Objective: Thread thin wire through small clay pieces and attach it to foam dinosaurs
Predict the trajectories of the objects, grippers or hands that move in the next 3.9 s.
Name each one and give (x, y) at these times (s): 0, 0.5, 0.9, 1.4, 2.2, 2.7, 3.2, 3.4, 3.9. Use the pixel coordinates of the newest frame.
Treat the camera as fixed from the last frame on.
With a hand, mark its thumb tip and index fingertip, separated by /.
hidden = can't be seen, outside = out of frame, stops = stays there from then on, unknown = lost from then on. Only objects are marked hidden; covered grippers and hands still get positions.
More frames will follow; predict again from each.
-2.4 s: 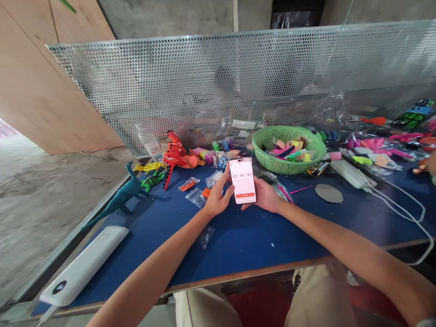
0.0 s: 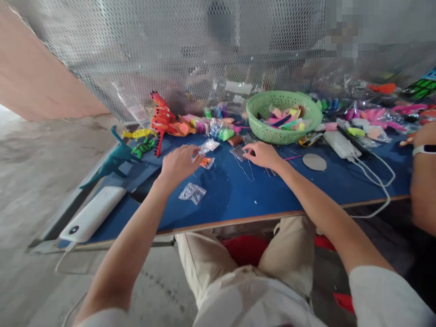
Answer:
long thin wire loop: (246, 169) (247, 173) (234, 154) (232, 160) (225, 160) (221, 158) (226, 162) (221, 165) (215, 164)
left hand: (204, 156)/(200, 153) (235, 160)/(227, 163) (230, 146)/(231, 156) (232, 152)/(233, 154) (226, 152)/(229, 155) (225, 151)/(225, 159) (229, 154)/(231, 153) (226, 151)/(228, 152) (219, 143)/(221, 144)
right hand: (244, 155)/(244, 152) (245, 162)/(249, 165) (239, 143)/(243, 147) (237, 148)/(240, 150) (235, 152)/(235, 153) (229, 155)/(231, 157) (233, 151)/(235, 151) (228, 150)/(233, 151) (226, 146)/(228, 147)

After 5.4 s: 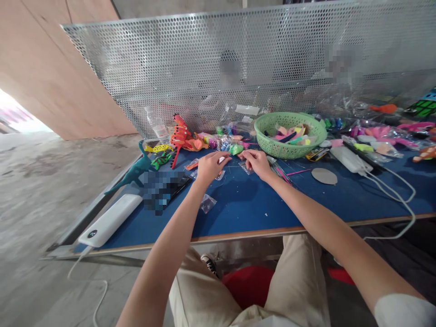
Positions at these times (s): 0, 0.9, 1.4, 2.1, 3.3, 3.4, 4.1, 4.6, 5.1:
long thin wire loop: (234, 164) (235, 162) (235, 161) (236, 160) (237, 160) (236, 159) (213, 150) stops
left hand: (231, 159)/(231, 155) (234, 161)/(234, 161) (232, 161)/(233, 162) (235, 160)/(234, 161) (235, 163)/(237, 161) (233, 161)/(236, 160) (211, 146)/(212, 149) stops
right hand: (244, 152)/(240, 158) (239, 159)/(236, 159) (238, 157)/(236, 159) (239, 156)/(236, 159) (240, 159)/(238, 160) (242, 156)/(240, 157) (223, 290)/(230, 280) unknown

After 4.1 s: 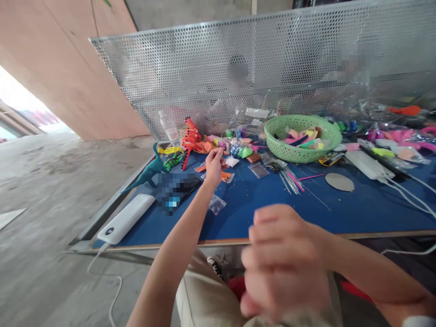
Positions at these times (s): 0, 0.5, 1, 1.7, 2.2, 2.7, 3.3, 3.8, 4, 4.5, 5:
long thin wire loop: (224, 153) (224, 152) (221, 153) (244, 166) (249, 164) (246, 159) (246, 160) (247, 167) (247, 166) (248, 168) (249, 172)
left hand: (223, 148)/(223, 152) (222, 149)/(222, 152) (222, 150)/(222, 153) (242, 162)/(241, 165) (242, 162)/(243, 165) (231, 154)/(239, 153) (241, 160)/(242, 159) (247, 164)/(244, 168) (247, 165)/(243, 168) (248, 166)/(247, 167) (248, 169)/(249, 170)

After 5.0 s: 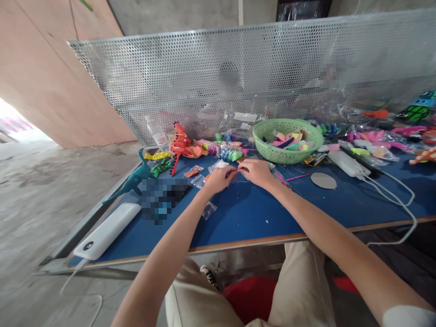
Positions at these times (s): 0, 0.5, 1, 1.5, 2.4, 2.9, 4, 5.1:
long thin wire loop: (238, 175) (237, 176) (236, 171) (236, 179) (235, 171) (239, 170) (234, 162) (237, 163)
left hand: (237, 173)/(238, 173) (234, 172)/(235, 171) (232, 168)/(235, 168) (233, 172)/(234, 170) (228, 172)/(231, 171) (234, 183)/(238, 170) (219, 162)/(221, 162) (223, 162)/(212, 168)
right hand: (238, 170)/(238, 170) (238, 172)/(239, 172) (239, 169)/(237, 168) (237, 172)/(236, 172) (243, 168)/(241, 169) (242, 169)/(240, 169) (251, 156)/(250, 158) (254, 150)/(256, 158)

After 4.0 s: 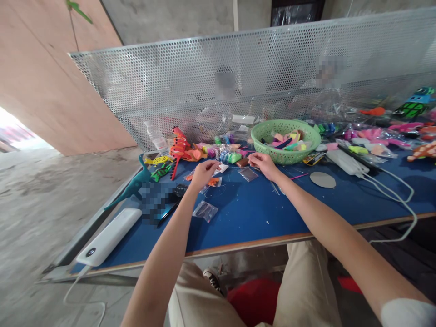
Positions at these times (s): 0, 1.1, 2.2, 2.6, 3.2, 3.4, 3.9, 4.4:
left hand: (219, 164)/(220, 165) (222, 164)/(212, 171) (232, 169)/(232, 172) (235, 174)/(238, 177) (224, 165)/(226, 166) (220, 162)/(222, 163) (218, 163)/(221, 164) (226, 172)/(225, 175)
right hand: (250, 157)/(249, 160) (252, 152)/(255, 160) (247, 154)/(243, 159) (239, 165)/(237, 167) (250, 155)/(250, 160) (250, 155)/(250, 157) (248, 159)/(244, 162) (251, 166)/(251, 167)

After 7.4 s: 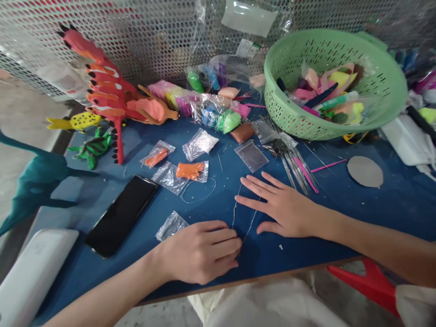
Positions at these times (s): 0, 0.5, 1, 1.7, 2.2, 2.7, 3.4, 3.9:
long thin wire loop: (245, 213) (245, 207) (245, 206) (245, 222) (245, 223) (245, 222) (252, 213) (252, 223)
left hand: (240, 263)/(240, 257) (239, 260)/(242, 257) (240, 257)/(239, 255) (235, 233)/(236, 221) (231, 231)/(239, 219) (230, 230)/(240, 221) (229, 232)/(218, 231) (241, 292)/(261, 225)
right hand: (257, 230)/(239, 201) (261, 217)/(253, 218) (260, 216)/(256, 218) (257, 234)/(238, 213) (257, 231)/(237, 214) (257, 231)/(238, 216) (273, 196)/(261, 191) (292, 164)/(284, 163)

